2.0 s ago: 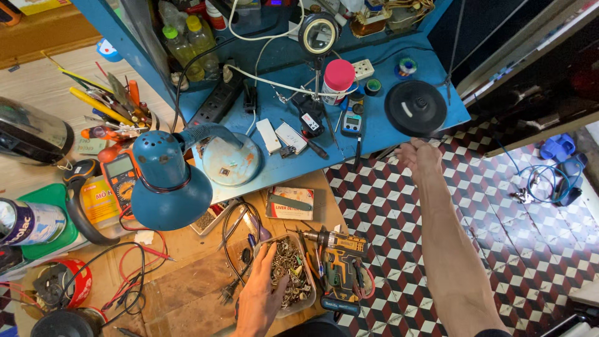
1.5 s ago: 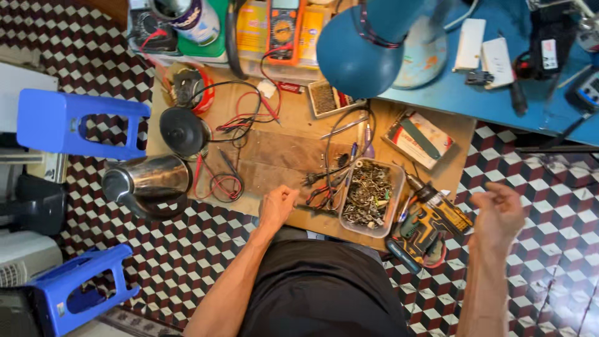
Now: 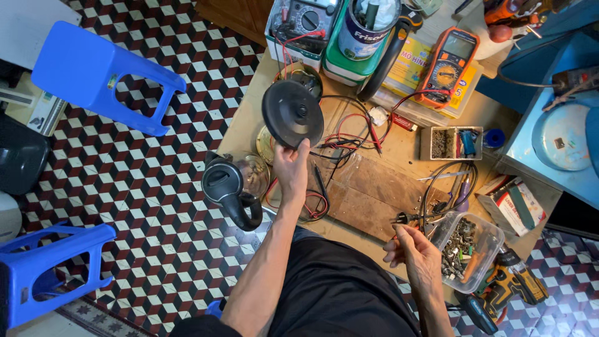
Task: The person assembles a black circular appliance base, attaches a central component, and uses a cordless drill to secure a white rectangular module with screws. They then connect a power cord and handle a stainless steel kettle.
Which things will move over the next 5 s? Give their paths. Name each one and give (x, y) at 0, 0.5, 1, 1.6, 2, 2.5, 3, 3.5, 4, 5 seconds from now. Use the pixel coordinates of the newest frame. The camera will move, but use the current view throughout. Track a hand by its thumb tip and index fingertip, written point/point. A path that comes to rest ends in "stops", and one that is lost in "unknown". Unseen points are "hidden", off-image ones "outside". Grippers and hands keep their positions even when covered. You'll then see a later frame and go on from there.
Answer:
black round kettle base with cord: (293, 114) outside outside (408, 326) (393, 305) outside outside outside outside outside
left hand: (307, 141)/(298, 135) (324, 232)/(340, 225) (358, 180)/(365, 177) (385, 197)/(385, 192) (379, 197)/(381, 185) (340, 194)/(344, 180) (331, 204)/(333, 197) (335, 217)/(332, 197) (338, 219)/(335, 199) (352, 193)/(356, 189)
right hand: (404, 227)/(394, 226) (391, 216)/(394, 195) (397, 229)/(399, 205) (410, 240)/(412, 218) (417, 232)/(417, 213) (389, 216)/(387, 201) (381, 211)/(380, 199) (370, 223)/(369, 206) (373, 228)/(373, 211) (378, 238)/(380, 222)

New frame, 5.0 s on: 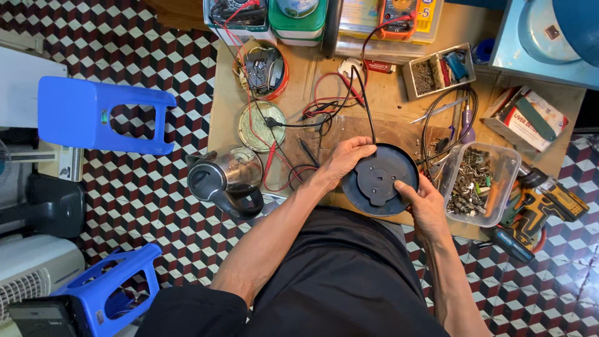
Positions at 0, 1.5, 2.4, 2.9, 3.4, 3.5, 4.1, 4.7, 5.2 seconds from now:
black round kettle base with cord: (379, 179) (345, 172) (350, 182) (358, 172) (362, 172) (363, 173) (369, 175) (370, 165) (307, 145)
left hand: (372, 148)/(376, 145) (328, 156)/(325, 144) (330, 164)/(329, 154) (329, 155)/(332, 150) (333, 157)/(336, 152) (334, 158)/(337, 152) (341, 160)/(342, 152) (340, 164)/(338, 157) (235, 216)/(246, 209)
right hand: (399, 186)/(400, 173) (442, 187)/(441, 181) (442, 179)/(442, 180) (400, 172)/(387, 171) (382, 180)/(379, 173) (381, 181)/(379, 174) (386, 182)/(384, 178) (385, 176)/(388, 170) (314, 149)/(314, 147)

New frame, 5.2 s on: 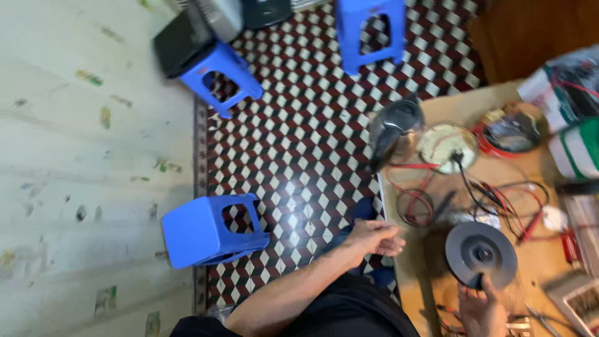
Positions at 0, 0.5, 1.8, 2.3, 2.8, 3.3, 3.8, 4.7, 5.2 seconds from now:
black round kettle base with cord: (481, 256) (393, 240) (378, 227) (408, 234) (467, 254) outside (336, 281) (193, 197) (205, 195)
stainless steel kettle: (397, 131) (397, 131) (397, 131) (397, 131) (397, 131) (397, 131) (397, 131) (397, 131) (383, 125)
left hand: (392, 227)/(396, 230) (273, 238)/(285, 238) (248, 261)/(258, 256) (261, 262)/(272, 256) (277, 258)/(288, 258) (294, 258)/(305, 236) (216, 216)/(198, 188) (159, 212)/(168, 200) (182, 209)/(191, 205)
right hand: (484, 269)/(481, 262) (384, 249)/(382, 243) (377, 240)/(370, 234) (413, 262)/(413, 258) outside outside (296, 193)/(290, 165) (262, 175)/(270, 173) (299, 148)/(304, 147)

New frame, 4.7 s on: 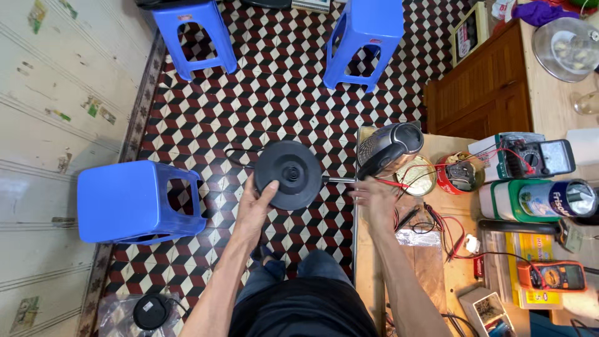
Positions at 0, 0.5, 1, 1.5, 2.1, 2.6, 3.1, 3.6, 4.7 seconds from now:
black round kettle base with cord: (288, 175) (272, 172) (243, 181) (182, 232) (135, 280) (110, 283) (109, 277) stops
stainless steel kettle: (389, 149) (400, 159) (290, 130) (208, 179) (156, 226) (112, 236) (143, 219) (134, 197) (134, 197)
black round kettle base with white label: (150, 312) (150, 312) (150, 312) (150, 312) (150, 312) (150, 312) (150, 312) (150, 312) outside
left hand: (274, 184)/(268, 169) (262, 182)/(266, 179) (233, 191)/(241, 183) (166, 248)/(178, 234) (106, 304)/(128, 285) (82, 303)/(101, 281) (154, 309)/(152, 305) outside outside
right hand: (366, 182)/(363, 181) (384, 167)/(385, 167) (325, 172)/(326, 167) (229, 213)/(227, 212) (140, 268)/(138, 269) (76, 307)/(73, 306) (105, 287)/(107, 274) outside outside

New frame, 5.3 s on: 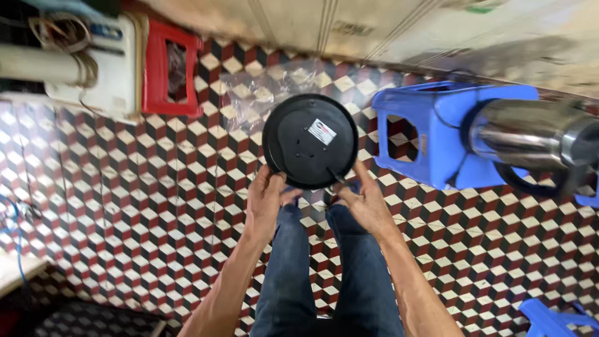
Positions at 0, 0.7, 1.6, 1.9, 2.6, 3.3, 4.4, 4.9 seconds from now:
black round kettle base with white label: (310, 141) (504, 224) outside outside outside outside outside outside
left hand: (280, 174)/(288, 170) outside outside outside outside outside outside outside
right hand: (337, 186)/(340, 157) outside outside outside outside outside outside outside

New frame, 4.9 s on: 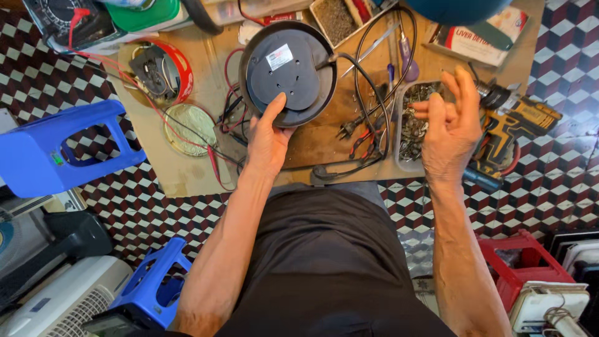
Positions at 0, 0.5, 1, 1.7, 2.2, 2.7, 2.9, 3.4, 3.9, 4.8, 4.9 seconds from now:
black round kettle base with white label: (288, 74) (286, 95) (246, 104) (307, 130) (320, 132) (322, 127) (328, 128) (329, 129) (327, 131) stops
yellow and black cordless drill: (513, 124) (513, 124) (513, 124) (502, 155) (543, 179) (537, 188) (503, 197) (392, 147) (383, 138) (370, 129) (371, 130)
left hand: (280, 101)/(278, 88) (284, 128)/(283, 106) (239, 125)/(244, 116) (301, 136)/(284, 135) (315, 141)/(305, 132) (316, 137)/(310, 125) (322, 137)/(313, 126) (323, 140)/(315, 128) (321, 141)/(313, 125) stops
right hand: (433, 100)/(455, 71) (353, 147)/(357, 134) (327, 148)/(332, 137) (490, 172)/(507, 176) (508, 192)/(527, 189) (488, 196)/(499, 186) (455, 195)/(465, 180) (363, 162)/(370, 155) (354, 154)/(363, 142) (341, 147)/(343, 130) (342, 149)/(345, 133)

